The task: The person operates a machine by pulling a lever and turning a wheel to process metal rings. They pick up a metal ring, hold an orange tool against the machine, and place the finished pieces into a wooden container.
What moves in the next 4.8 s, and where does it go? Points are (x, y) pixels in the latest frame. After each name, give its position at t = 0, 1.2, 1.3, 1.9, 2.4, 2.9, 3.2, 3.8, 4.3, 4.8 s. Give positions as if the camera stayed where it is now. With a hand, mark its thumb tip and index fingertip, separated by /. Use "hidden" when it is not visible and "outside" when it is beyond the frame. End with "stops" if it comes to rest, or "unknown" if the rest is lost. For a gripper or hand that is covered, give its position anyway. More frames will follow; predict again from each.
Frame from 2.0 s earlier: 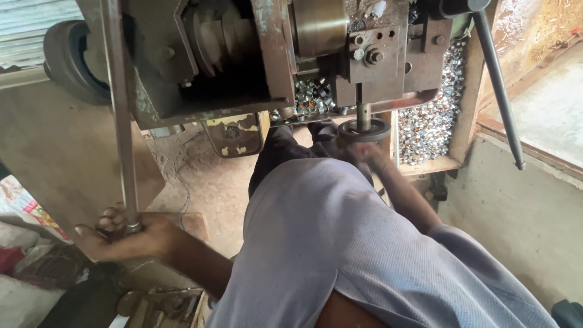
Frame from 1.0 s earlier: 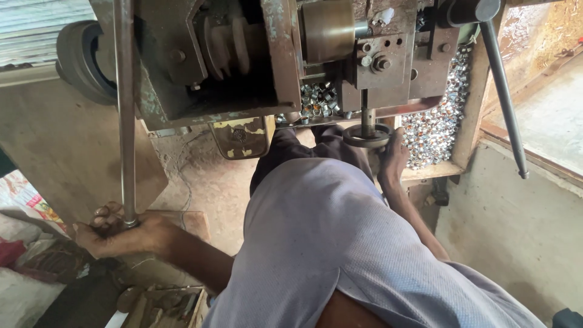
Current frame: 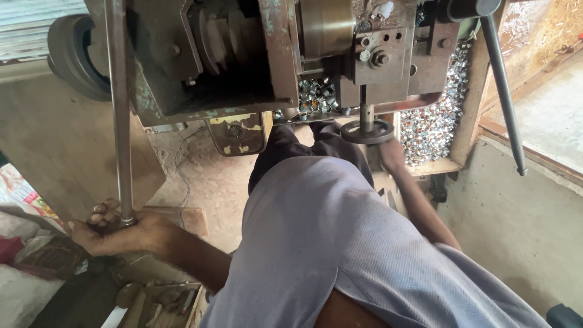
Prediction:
left hand: (73, 230)/(73, 216) (69, 235)/(67, 215) (70, 235)/(66, 214) (71, 226)/(76, 208) (70, 230)/(84, 215) (80, 236)/(77, 219) (64, 234)/(64, 211) (67, 226)/(73, 208) stops
right hand: (371, 134)/(367, 139) (358, 142)/(357, 140) (380, 129)/(370, 140) (413, 123)/(389, 135) (354, 129)/(350, 126) (353, 134)/(346, 126) (350, 143)/(345, 138) (396, 122)/(375, 135) (410, 121)/(387, 140) (355, 129)/(351, 129)

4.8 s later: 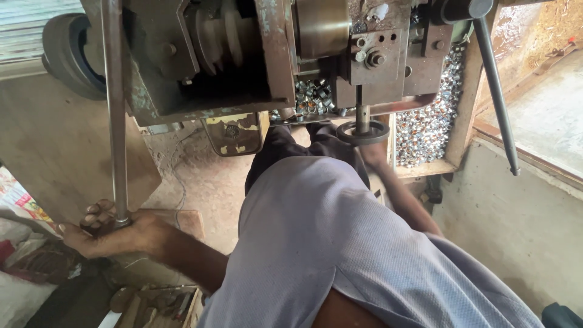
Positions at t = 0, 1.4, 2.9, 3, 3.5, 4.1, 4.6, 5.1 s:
long steel lever: (117, 110) (117, 110) (129, 118) (124, 116) (117, 114) (116, 112) (116, 113) (112, 115)
left hand: (66, 235)/(69, 218) (69, 235)/(64, 217) (88, 240)/(85, 225) (80, 241)/(72, 225) (66, 237)/(68, 219) (66, 231)/(66, 216) (68, 235)/(68, 219) (70, 239)/(71, 219)
right hand: (354, 134)/(350, 134) (392, 129)/(373, 143) (367, 149)/(357, 144) (355, 141)/(348, 135) (351, 145)/(349, 133) (411, 126)/(387, 143) (370, 131)/(358, 144) (351, 143)/(347, 147)

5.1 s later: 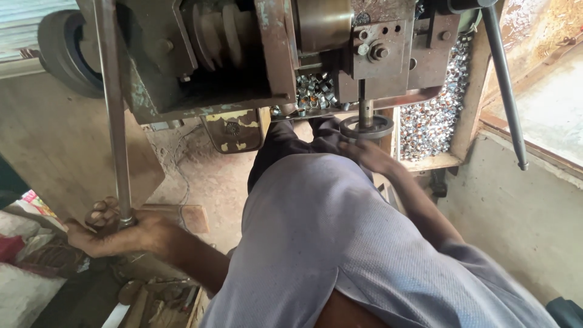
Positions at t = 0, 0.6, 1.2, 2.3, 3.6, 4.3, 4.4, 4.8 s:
long steel lever: (116, 110) (113, 110) (120, 108) (122, 108) (136, 105) (133, 103) (132, 104) (130, 107)
black handwheel: (366, 126) (366, 126) (368, 130) stops
left hand: (74, 232)/(76, 212) (70, 234)/(64, 212) (68, 231)/(67, 214) (75, 230)/(74, 211) (82, 220)/(80, 203) (82, 220)/(82, 207) (82, 222)/(82, 208) (86, 225)/(84, 211)
right hand: (354, 139)/(350, 144) (368, 141)/(360, 140) (407, 124)/(379, 134) (381, 140)/(373, 143) (410, 128)/(387, 133) (375, 131)/(369, 143) (357, 139)/(355, 139) (360, 145)/(355, 143)

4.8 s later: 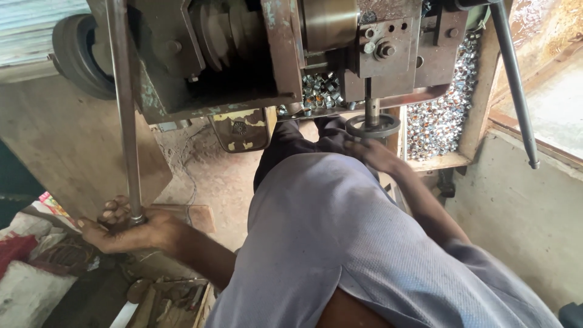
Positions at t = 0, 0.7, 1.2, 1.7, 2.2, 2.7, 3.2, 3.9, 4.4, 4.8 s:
left hand: (88, 229)/(86, 215) (76, 223)/(78, 206) (72, 219)/(87, 210) (74, 219)/(82, 207) (82, 227)/(81, 209) (100, 223)/(80, 217) (82, 230)/(75, 210) (85, 227)/(89, 211) (89, 232)/(88, 216) (88, 231)/(86, 214)
right hand: (361, 139)/(356, 137) (369, 130)/(368, 127) (411, 114)/(388, 127) (412, 112)/(390, 134) (385, 135)/(377, 141) (358, 130)/(353, 124) (360, 133)/(361, 128) (425, 116)/(398, 134) (362, 124)/(357, 135) (362, 142)/(357, 140)

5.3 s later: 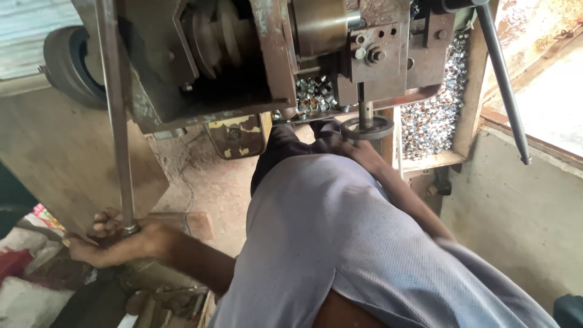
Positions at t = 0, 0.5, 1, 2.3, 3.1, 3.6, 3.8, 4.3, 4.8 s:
long steel lever: (118, 115) (124, 117) (129, 117) (136, 119) (125, 114) stops
left hand: (73, 246)/(69, 233) (78, 244)/(76, 225) (83, 241)/(79, 222) (120, 223)/(87, 233) (79, 238)/(78, 217) (77, 236)/(75, 220) (80, 236)/(76, 220) (81, 239)/(82, 221) (109, 234)/(76, 229)
right hand: (351, 141)/(348, 132) (369, 133)/(362, 135) (418, 122)/(396, 141) (351, 137)/(345, 132) (406, 124)/(382, 129) (415, 118)/(392, 137) (397, 123)/(379, 139) (374, 146)/(366, 147) (351, 141)/(344, 135)

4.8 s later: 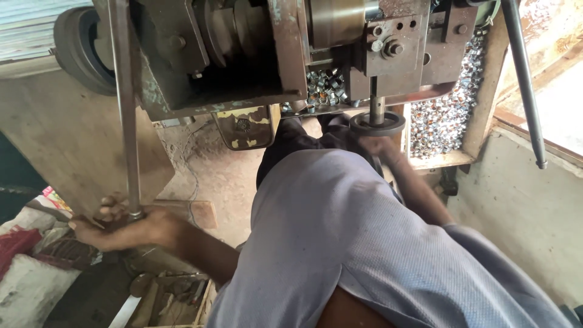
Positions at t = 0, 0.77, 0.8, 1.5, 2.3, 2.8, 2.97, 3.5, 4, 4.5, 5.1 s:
long steel lever: (128, 106) (137, 107) (138, 107) (138, 110) (142, 111) (135, 108) (135, 109) (134, 111) (132, 109) (135, 115) (127, 110)
left hand: (115, 223)/(82, 218) (86, 225)/(85, 206) (87, 225)/(86, 206) (90, 227)/(87, 208) (116, 230)/(97, 220) (92, 230)/(85, 211) (91, 231)/(84, 211) (92, 230)/(86, 213) (90, 230)/(86, 212) (98, 233)/(100, 216) (84, 231)/(85, 215)
right hand: (358, 136)/(351, 130) (417, 121)/(391, 129) (421, 121)/(393, 129) (385, 125)/(374, 135) (368, 128)/(360, 126) (372, 130)/(372, 124) (370, 133)/(366, 133) (426, 114)/(399, 131) (356, 128)/(359, 130) (364, 137)/(353, 121) (381, 130)/(377, 126)

